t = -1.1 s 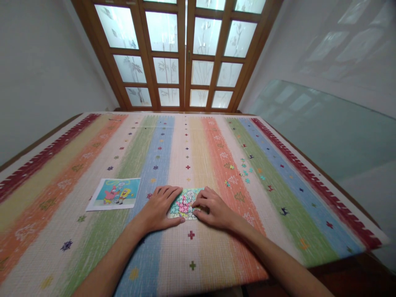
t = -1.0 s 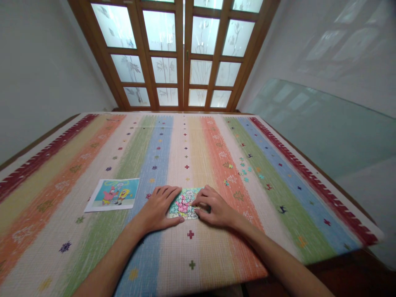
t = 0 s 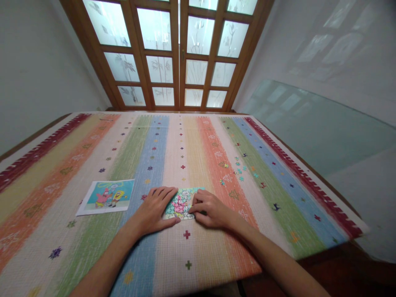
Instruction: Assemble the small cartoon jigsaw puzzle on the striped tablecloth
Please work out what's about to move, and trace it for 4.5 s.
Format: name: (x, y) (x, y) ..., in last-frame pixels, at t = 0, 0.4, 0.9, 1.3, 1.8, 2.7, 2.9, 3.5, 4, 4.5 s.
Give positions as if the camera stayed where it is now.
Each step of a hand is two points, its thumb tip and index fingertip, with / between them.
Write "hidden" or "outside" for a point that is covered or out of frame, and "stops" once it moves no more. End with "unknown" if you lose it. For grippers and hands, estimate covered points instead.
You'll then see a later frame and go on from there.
teal patterned jigsaw piece: (236, 158) (236, 158) (236, 158) hidden hidden (236, 163) (236, 162) (230, 165) (190, 204) (190, 207)
right hand: (195, 213)/(189, 216) (194, 213)/(189, 216) (194, 210)/(189, 212) (229, 167)/(228, 165) (231, 164)/(231, 163) (236, 164)/(238, 160) (236, 164)/(238, 160) (231, 164)/(228, 160) (194, 211)/(191, 209) (192, 215)/(191, 212)

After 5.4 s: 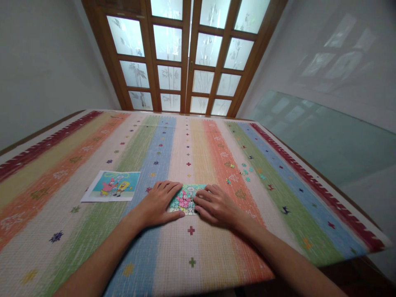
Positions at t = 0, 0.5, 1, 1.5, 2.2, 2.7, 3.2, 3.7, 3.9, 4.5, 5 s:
right hand: (196, 207)/(196, 205) (196, 208)/(195, 207) (196, 209)/(197, 208) (196, 209)/(198, 209) (197, 209)/(197, 208) (196, 210)/(191, 207) (198, 207)/(195, 207) (197, 210)/(190, 204) (196, 211)/(189, 205) (209, 189)/(204, 185) (244, 173)/(241, 172)

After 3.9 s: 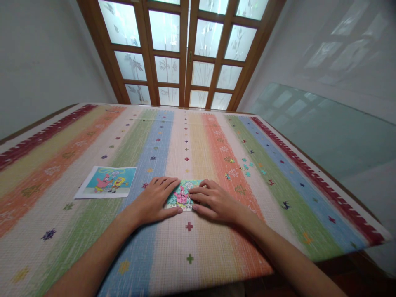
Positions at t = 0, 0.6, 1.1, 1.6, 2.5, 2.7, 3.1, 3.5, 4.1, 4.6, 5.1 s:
pale multicolored jigsaw piece: (242, 167) (242, 167) (242, 167) (238, 171) (195, 192) (193, 191) (195, 192) stops
right hand: (194, 207)/(187, 201) (208, 184)/(202, 180) (243, 167)/(241, 166) (238, 171)/(238, 172) (200, 193)/(194, 195) (197, 193)/(191, 193) (196, 194)/(192, 196) (198, 194)/(194, 196) (196, 194)/(197, 195) (202, 192)/(195, 194) (201, 194)/(196, 198)

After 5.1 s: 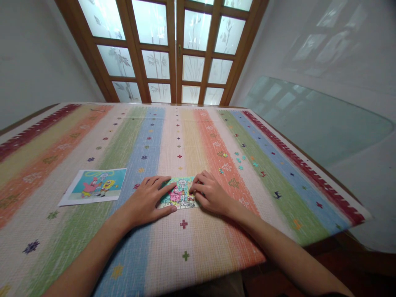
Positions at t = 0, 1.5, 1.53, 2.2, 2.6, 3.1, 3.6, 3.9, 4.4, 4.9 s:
yellow jigsaw piece: (225, 154) (221, 160) (220, 160) (199, 185) (196, 189) stops
right hand: (196, 191)/(191, 195) (224, 160)/(224, 162) (222, 161)/(223, 162) (202, 183)/(200, 184) (199, 187)/(196, 190) (198, 189)/(195, 192) (195, 190)/(196, 193) (195, 190)/(195, 192) (222, 170)/(220, 168) (224, 172)/(220, 170)

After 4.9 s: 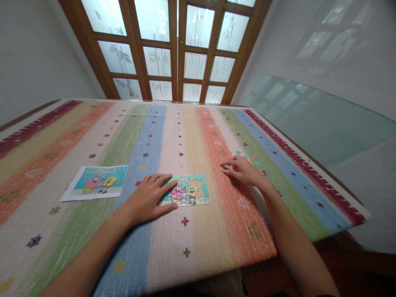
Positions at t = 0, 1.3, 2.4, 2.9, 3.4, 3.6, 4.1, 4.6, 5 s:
teal and yellow jigsaw piece: (223, 169) (197, 193) stops
right hand: (225, 171)/(220, 168) (199, 194)/(199, 195) (198, 195)/(197, 197) (200, 194)/(197, 195) (199, 197)/(197, 195) (199, 198)/(196, 196) (203, 181)/(200, 180) (238, 155)/(240, 151) (237, 157)/(237, 157)

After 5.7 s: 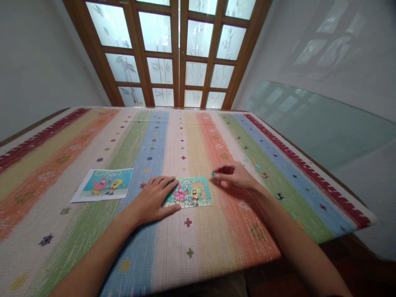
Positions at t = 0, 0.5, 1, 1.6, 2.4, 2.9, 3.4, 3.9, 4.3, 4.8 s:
turquoise jigsaw piece: (213, 175) (204, 194) (201, 195) (202, 194) stops
right hand: (215, 177)/(214, 175) (206, 197)/(203, 197) (204, 197)/(203, 197) (203, 197)/(203, 197) (206, 196)/(211, 194) (205, 194)/(209, 194) (205, 195)/(210, 193) (206, 195)/(207, 185) (206, 195)/(202, 181) (205, 195)/(200, 182)

